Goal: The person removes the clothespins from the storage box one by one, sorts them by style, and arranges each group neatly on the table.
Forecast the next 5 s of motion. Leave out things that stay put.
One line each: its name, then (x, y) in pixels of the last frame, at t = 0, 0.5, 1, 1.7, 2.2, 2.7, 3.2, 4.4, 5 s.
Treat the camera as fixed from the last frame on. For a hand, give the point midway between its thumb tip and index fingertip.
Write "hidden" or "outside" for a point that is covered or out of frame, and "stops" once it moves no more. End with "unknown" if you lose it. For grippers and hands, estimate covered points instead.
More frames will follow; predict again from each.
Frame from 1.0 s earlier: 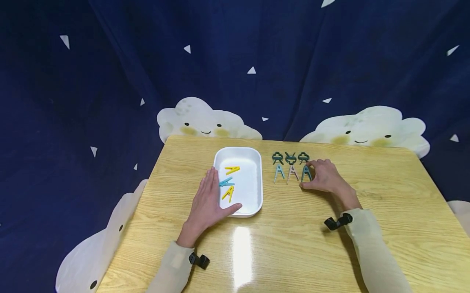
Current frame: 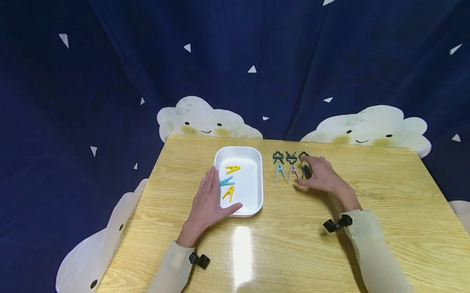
right hand: (299, 170) (274, 172) (245, 188) (233, 196) stops

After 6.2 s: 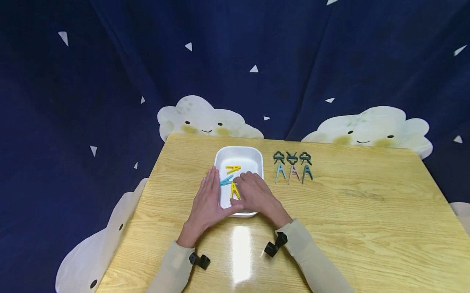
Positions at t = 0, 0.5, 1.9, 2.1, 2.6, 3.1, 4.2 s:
yellow clothespin: (234, 190) (245, 185) (282, 188) (282, 189) (282, 189) (283, 189) hidden
right hand: (236, 192) (246, 186) (283, 188) (283, 190) (283, 190) (283, 189) (247, 186)

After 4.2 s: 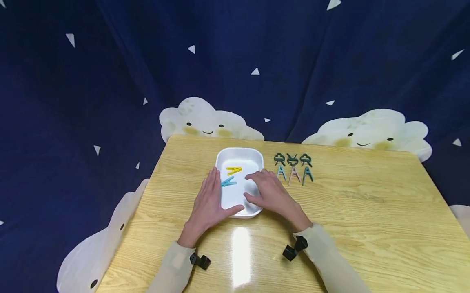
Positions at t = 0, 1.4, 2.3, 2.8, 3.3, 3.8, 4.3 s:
yellow clothespin: (234, 170) (234, 170) (232, 180) (234, 180) stops
bright blue clothespin: (228, 182) (228, 190) stops
right hand: (248, 187) (234, 189) (238, 183) (240, 181) (242, 183) (238, 188) (238, 188)

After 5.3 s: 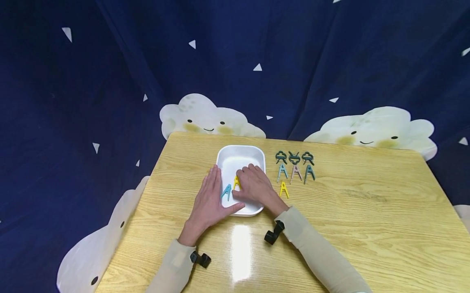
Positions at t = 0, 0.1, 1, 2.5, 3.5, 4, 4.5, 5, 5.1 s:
yellow clothespin: (236, 181) (236, 181) (240, 182) (292, 182) (298, 189) stops
right hand: (240, 187) (240, 187) (241, 182) (292, 183) (299, 190) (294, 184) (268, 183) (239, 194) (236, 195)

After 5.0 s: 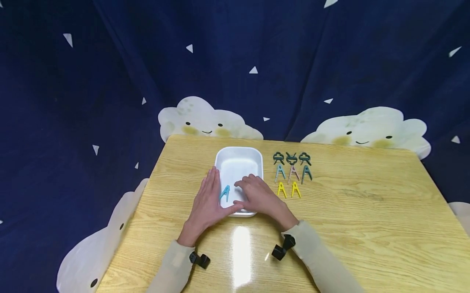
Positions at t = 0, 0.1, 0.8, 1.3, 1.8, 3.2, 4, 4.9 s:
bright blue clothespin: (226, 192) (226, 192) (225, 193) (230, 192) (230, 192) (231, 193) (232, 190) (257, 185)
right hand: (237, 194) (234, 196) (227, 195) (229, 193) (229, 195) (232, 196) (233, 191) (258, 187)

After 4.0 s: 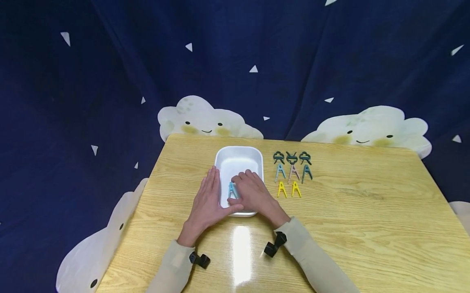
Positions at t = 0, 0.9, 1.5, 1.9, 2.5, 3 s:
bright blue clothespin: (232, 190) (257, 185) (288, 183) (304, 185) (308, 187) (309, 188)
right hand: (233, 191) (258, 187) (288, 184) (303, 185) (309, 188) (309, 189)

